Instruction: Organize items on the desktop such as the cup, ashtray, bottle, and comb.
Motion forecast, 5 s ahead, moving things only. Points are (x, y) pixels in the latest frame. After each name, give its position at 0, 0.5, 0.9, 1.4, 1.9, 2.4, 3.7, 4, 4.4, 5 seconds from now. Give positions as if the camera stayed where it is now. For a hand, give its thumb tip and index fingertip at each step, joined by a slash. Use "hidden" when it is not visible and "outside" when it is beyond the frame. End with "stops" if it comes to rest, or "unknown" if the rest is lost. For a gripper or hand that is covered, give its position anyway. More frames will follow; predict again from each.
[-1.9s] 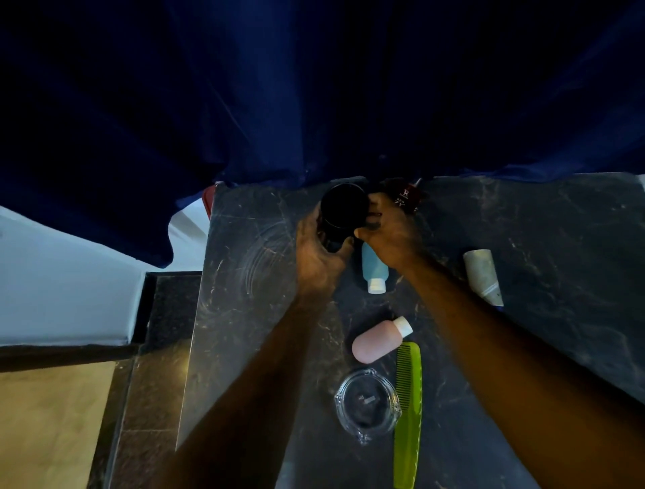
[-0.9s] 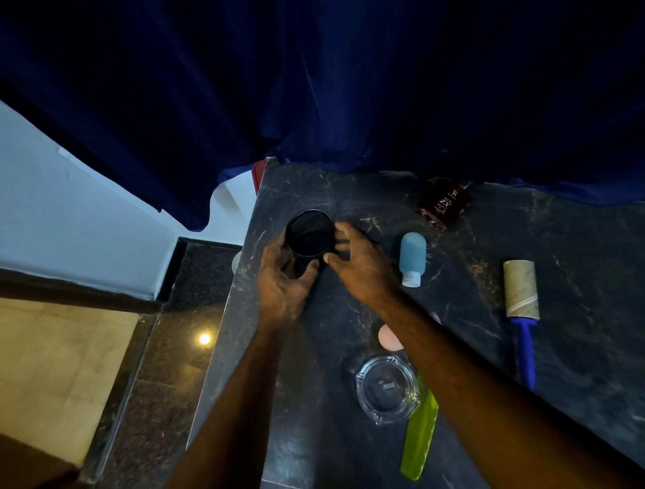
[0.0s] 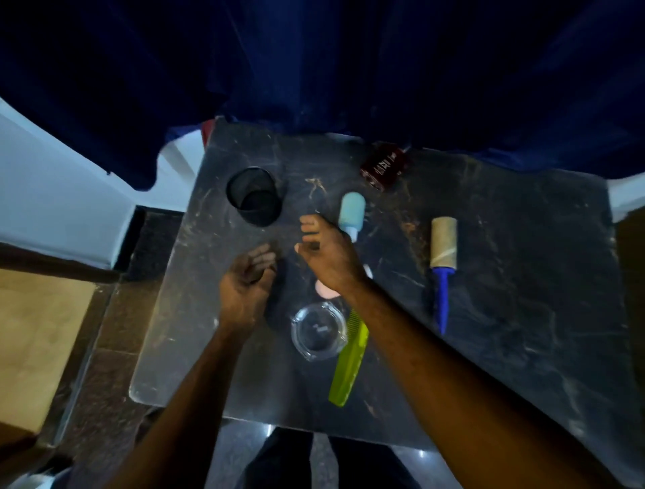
clear glass ashtray: (319, 330) (319, 330) (315, 332) (264, 265) (254, 261) (253, 261) hidden hidden (252, 260) (252, 260)
dark red perfume bottle: (384, 165) (384, 165) (384, 165) (384, 165) (384, 165) (384, 165) (386, 166) (387, 170) (353, 182) (317, 193)
left hand: (273, 273)/(266, 255) (301, 329)/(294, 311) (297, 329)/(293, 316) (242, 268)/(236, 260) (232, 264)/(228, 258) (233, 266)/(229, 259) (373, 158)/(369, 153) (369, 171)/(372, 162) (340, 201)/(330, 174) (319, 224)/(296, 190)
right hand: (299, 250)/(302, 224) (354, 325)/(359, 318) (333, 329)/(347, 331) (283, 259)/(292, 255) (271, 253)/(281, 246) (272, 251)/(281, 247) (393, 170)/(398, 175) (390, 178)/(397, 175) (359, 194)/(369, 179) (324, 204)/(335, 194)

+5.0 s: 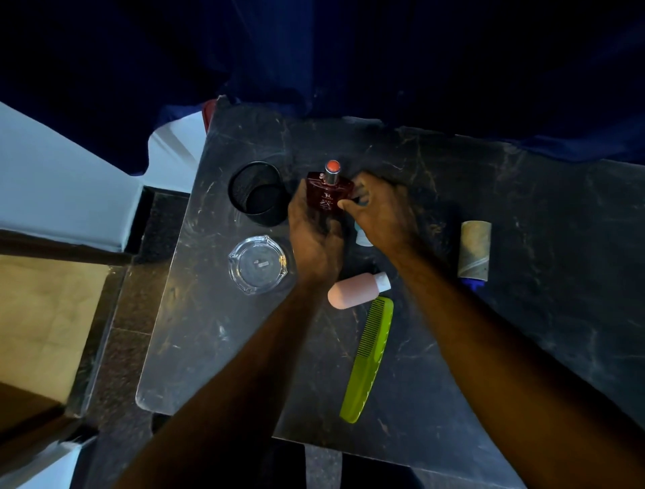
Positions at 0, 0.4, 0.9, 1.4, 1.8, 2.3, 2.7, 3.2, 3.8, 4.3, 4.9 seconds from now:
light blue travel bottle: (362, 235) (362, 235) (362, 235) (366, 215) (379, 215) (342, 235) (324, 231) stops
left hand: (331, 229)/(306, 188) (331, 231)/(304, 189) (336, 228)/(304, 190) (343, 246)/(309, 216) (368, 237)/(364, 224) (336, 279)/(323, 237) (322, 272)/(306, 232) (324, 275)/(309, 232) (326, 275)/(305, 235) (327, 291)/(314, 256) (349, 318)/(350, 275)
right hand: (337, 205)/(350, 192) (338, 207)/(351, 186) (339, 208)/(352, 185) (363, 210)/(377, 198) (374, 223)/(393, 216) (341, 249)/(352, 236) (328, 242)/(332, 221) (327, 244)/(333, 222) (325, 247)/(331, 222) (375, 264)/(374, 237) (385, 295)/(385, 275)

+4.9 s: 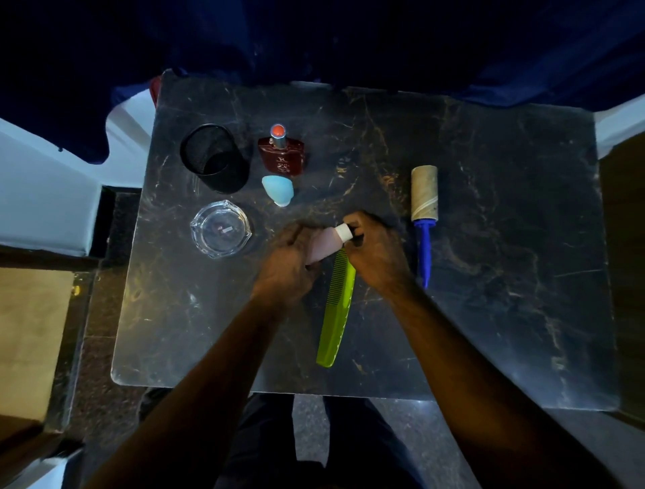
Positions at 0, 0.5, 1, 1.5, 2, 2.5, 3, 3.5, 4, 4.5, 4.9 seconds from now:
pink travel bottle: (326, 243) (328, 245) (285, 227) (276, 222) (273, 226) stops
lime green comb: (337, 305) (337, 305) (337, 305) (337, 305) (337, 305) (337, 305) (337, 305) (337, 305) (339, 304) (340, 303) (342, 292)
left hand: (316, 269)/(313, 229) (307, 259)/(327, 224) (288, 250)/(275, 230) (274, 240)/(260, 221) (273, 241)/(262, 222) (274, 242)/(261, 223) (270, 262)/(250, 239) (332, 353)/(329, 296) (335, 364)/(333, 307) (334, 359)/(331, 306) (333, 345)/(332, 296)
right hand: (346, 242)/(345, 224) (334, 256)/(336, 232) (288, 246)/(296, 229) (278, 237)/(283, 209) (279, 241)/(281, 215) (280, 242)/(282, 216) (305, 249)/(305, 216) (346, 262)/(347, 239) (348, 258)/(346, 243) (356, 267)/(346, 252) (360, 253)/(349, 239)

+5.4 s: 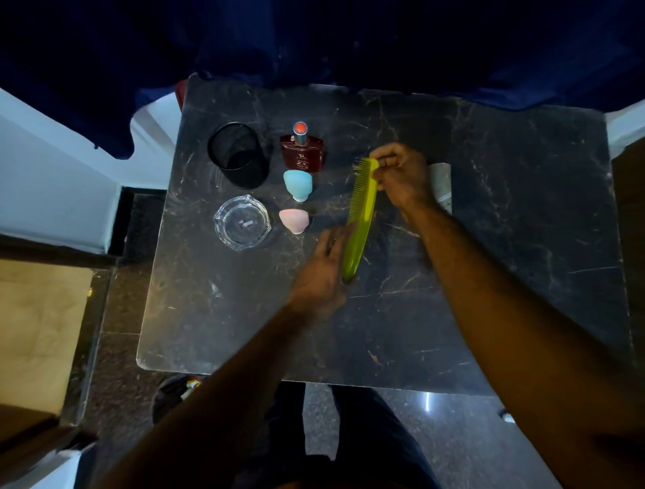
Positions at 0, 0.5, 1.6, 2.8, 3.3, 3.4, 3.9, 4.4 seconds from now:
lime green comb: (361, 217) (351, 199) (338, 197) stops
lint roller with blue handle: (442, 194) (442, 194) (442, 194) (463, 206) (404, 192) (394, 195) (386, 198) (389, 200)
left hand: (357, 279)/(350, 221) (351, 260)/(339, 212) (339, 259)/(332, 225) (441, 254)/(437, 233) (382, 247)/(377, 223) (377, 246)/(370, 222) (369, 242)/(354, 216) (373, 249)/(360, 213)
right hand: (376, 177)/(371, 161) (362, 161)/(356, 148) (357, 158)/(348, 152) (437, 230)/(436, 230) (373, 221)/(376, 220) (367, 223)/(370, 221) (368, 221)/(369, 227) (375, 221)/(380, 217)

